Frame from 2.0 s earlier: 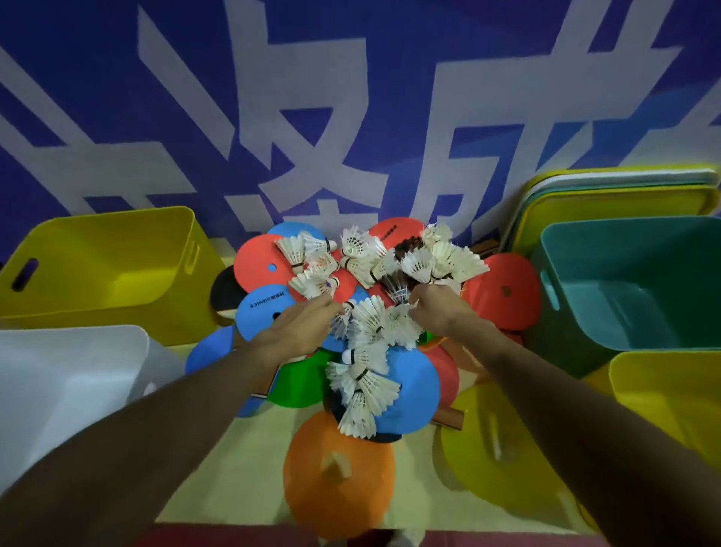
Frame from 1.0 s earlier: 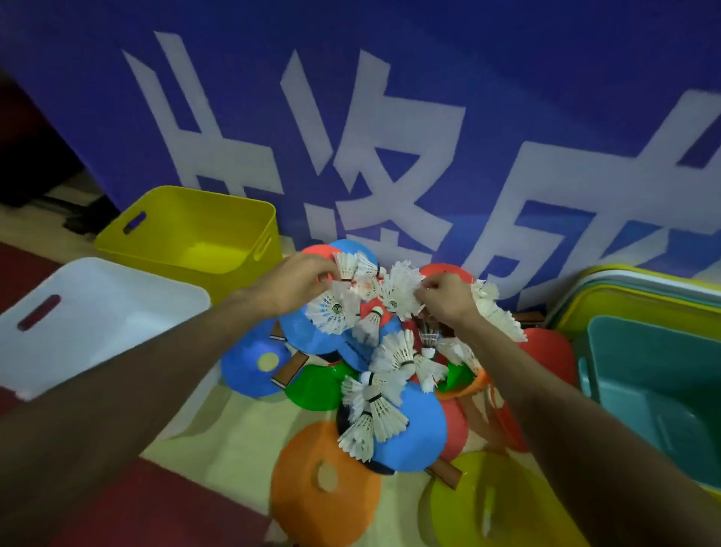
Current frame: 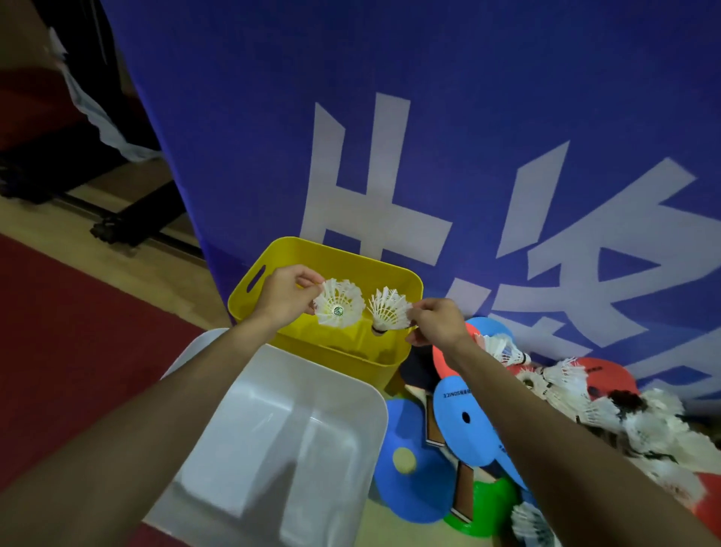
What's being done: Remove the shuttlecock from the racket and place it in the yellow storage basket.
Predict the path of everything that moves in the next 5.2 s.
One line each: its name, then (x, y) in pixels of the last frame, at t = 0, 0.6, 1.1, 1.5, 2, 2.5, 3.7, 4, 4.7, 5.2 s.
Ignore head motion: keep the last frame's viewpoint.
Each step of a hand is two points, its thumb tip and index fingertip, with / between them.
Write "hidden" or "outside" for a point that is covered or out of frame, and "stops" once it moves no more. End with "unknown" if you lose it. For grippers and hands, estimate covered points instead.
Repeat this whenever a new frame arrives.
white shuttlecock: (338, 305) (345, 346) hidden hidden hidden hidden hidden hidden hidden hidden
white shuttlecock: (388, 309) (348, 340) stops
white shuttlecock: (531, 526) (531, 526) (531, 526) (531, 526) (531, 526) (523, 535) (372, 280) (334, 286) (291, 312) (291, 312)
white shuttlecock: (574, 470) (574, 470) (574, 470) (574, 470) (574, 470) (597, 475) (432, 279) (391, 292) (368, 328) (368, 328)
left hand: (321, 285)/(323, 282) (333, 297)/(338, 298) (507, 353)/(513, 357) (566, 468)/(564, 466) (528, 510)/(540, 495) (534, 520)/(536, 512) (365, 273)/(365, 255) (317, 280)/(318, 268) (363, 294)/(370, 281) (506, 370)/(513, 361)
right hand: (412, 308)/(407, 312) (417, 321)/(411, 323) (573, 369)/(559, 368) (644, 462)/(624, 456) (587, 475)/(570, 435) (616, 472)/(609, 470) (459, 277)/(456, 279) (410, 282)/(405, 285) (425, 313)/(424, 304) (568, 382)/(562, 371)

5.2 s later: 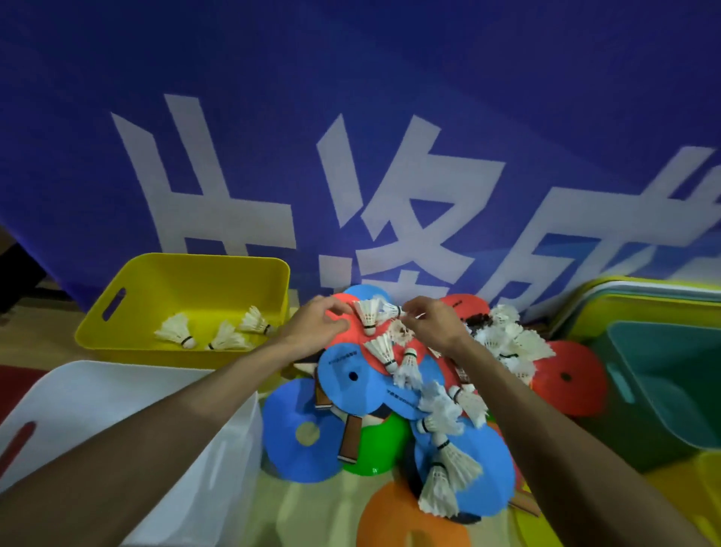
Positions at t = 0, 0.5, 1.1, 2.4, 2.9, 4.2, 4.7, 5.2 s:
white shuttlecock: (435, 398) (435, 398) (430, 395) (373, 350) (250, 318) (211, 327) stops
white shuttlecock: (442, 422) (442, 422) (446, 416) (434, 345) (290, 309) hidden hidden hidden
left hand: (349, 321)/(353, 312) (427, 393)/(428, 385) (420, 410)/(418, 401) (374, 345)/(364, 339) (227, 309)/(221, 308) (301, 311)/(306, 298) (409, 366)/(417, 364) (437, 410)/(441, 406)
right hand: (405, 316)/(404, 309) (458, 385)/(462, 382) (458, 419)/(461, 428) (442, 344)/(441, 347) (302, 305)/(303, 307) (351, 311)/(349, 298) (464, 355)/(457, 345) (462, 421)/(480, 414)

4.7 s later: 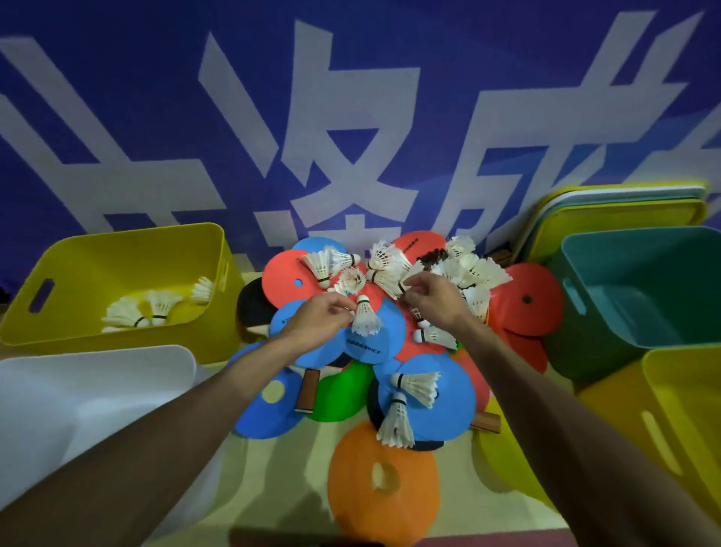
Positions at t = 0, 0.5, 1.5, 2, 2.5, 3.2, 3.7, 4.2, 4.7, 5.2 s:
white shuttlecock: (395, 423) (395, 423) (399, 424) (357, 375) (183, 275) (109, 286) hidden hidden hidden hidden
white shuttlecock: (418, 387) (418, 387) (423, 359) (397, 341) (282, 280) (167, 279) hidden hidden hidden hidden
left hand: (351, 313)/(360, 309) (390, 351)/(395, 347) (399, 438)/(396, 402) (353, 364)/(349, 357) (164, 262)/(166, 257) (81, 287)/(85, 282) (143, 263)/(154, 259) (293, 274)/(300, 270) (335, 302)/(331, 285) (330, 302)/(323, 299)
right hand: (411, 293)/(405, 284) (419, 358)/(440, 348) (435, 368)/(442, 335) (410, 342)/(414, 321) (293, 277)/(292, 261) (172, 269)/(170, 256) (233, 260)/(229, 256) (368, 269)/(361, 264) (397, 301)/(391, 296) (371, 327)/(373, 304)

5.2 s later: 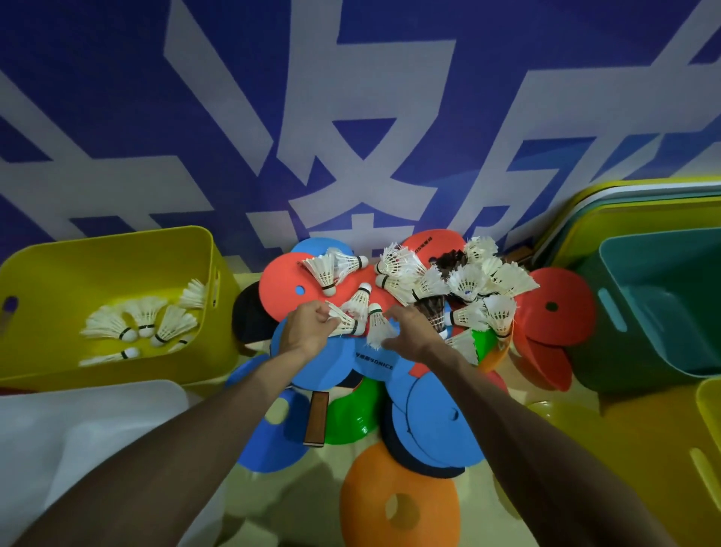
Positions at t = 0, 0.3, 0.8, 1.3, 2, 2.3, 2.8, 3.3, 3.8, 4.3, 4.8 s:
white shuttlecock: (342, 321) (327, 309) (267, 286) (122, 294) (97, 354) hidden hidden hidden hidden hidden hidden
white shuttlecock: (379, 327) (370, 330) (356, 298) (193, 274) (145, 318) hidden hidden hidden hidden hidden hidden
white shuttlecock: (461, 346) (461, 346) (461, 346) (461, 346) (461, 346) (461, 346) (461, 346) (461, 346) (445, 350) (414, 321) (411, 312)
left hand: (337, 317)/(328, 311) (317, 299)/(309, 298) (250, 281)/(246, 279) (95, 295)/(95, 289) (52, 310)/(70, 299) (139, 295)/(151, 285) (326, 317)/(334, 309) (434, 342)/(440, 338) (411, 340)/(416, 335) (368, 337)/(346, 316) (362, 316)/(358, 315)
right hand: (383, 343)/(384, 315) (386, 330)/(371, 318) (377, 287)/(368, 287) (217, 275)/(218, 260) (176, 300)/(170, 293) (242, 308)/(238, 300) (413, 319)/(409, 311) (492, 336)/(488, 326) (461, 346)/(458, 335) (431, 311)/(430, 300) (429, 304)/(431, 296)

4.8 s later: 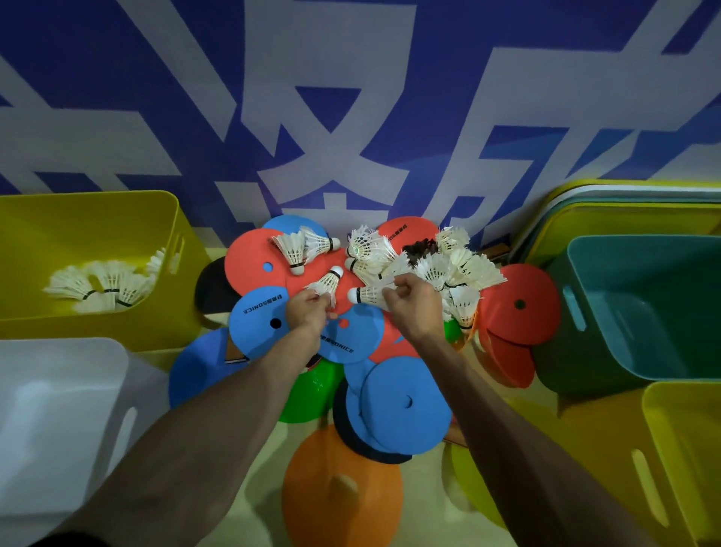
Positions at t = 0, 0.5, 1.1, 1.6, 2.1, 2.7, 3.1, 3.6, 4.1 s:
white shuttlecock: (326, 285) (241, 262) (2, 252) (34, 288) hidden hidden hidden hidden hidden
white shuttlecock: (372, 294) (306, 262) (115, 251) (108, 268) hidden hidden hidden hidden hidden
white shuttlecock: (291, 250) (291, 250) (291, 250) (291, 250) (291, 250) (291, 250) (296, 251) (275, 245) (235, 227)
left hand: (327, 296)/(323, 295) (227, 268)/(226, 269) outside outside/(14, 249) (168, 255)/(171, 249) (279, 249)/(293, 241) (286, 247)/(292, 228) (267, 229)/(264, 230) (217, 215)/(217, 217)
right hand: (389, 287)/(394, 280) (317, 260)/(322, 253) (126, 241)/(136, 232) (120, 242)/(109, 240) (251, 243)/(247, 239) (350, 271)/(342, 265) (356, 267)/(347, 262) (313, 256)/(319, 244) (320, 260)/(313, 237)

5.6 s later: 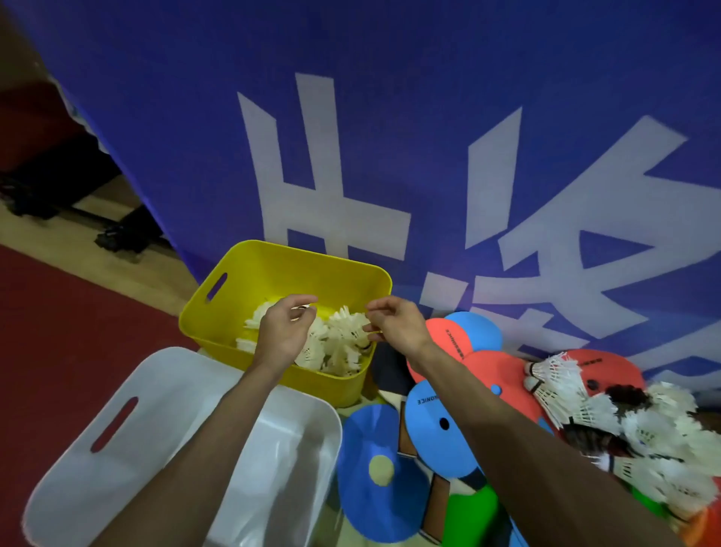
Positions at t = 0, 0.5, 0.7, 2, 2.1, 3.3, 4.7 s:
white shuttlecock: (555, 372) (555, 372) (555, 372) (545, 366) (530, 359) (358, 298) hidden
white shuttlecock: (553, 400) (553, 400) (553, 400) (549, 410) (545, 406) (401, 318) hidden
left hand: (313, 305)/(318, 297) (439, 305)/(447, 300) (474, 326)/(488, 320) (539, 371)/(535, 369) (524, 365)/(521, 362) (343, 297)/(343, 293) (497, 355)/(512, 344)
right hand: (374, 314)/(366, 310) (506, 328)/(497, 320) (566, 347)/(552, 339) (578, 410)/(575, 395) (565, 412)/(565, 393) (417, 320)/(416, 297) (573, 366)/(563, 354)

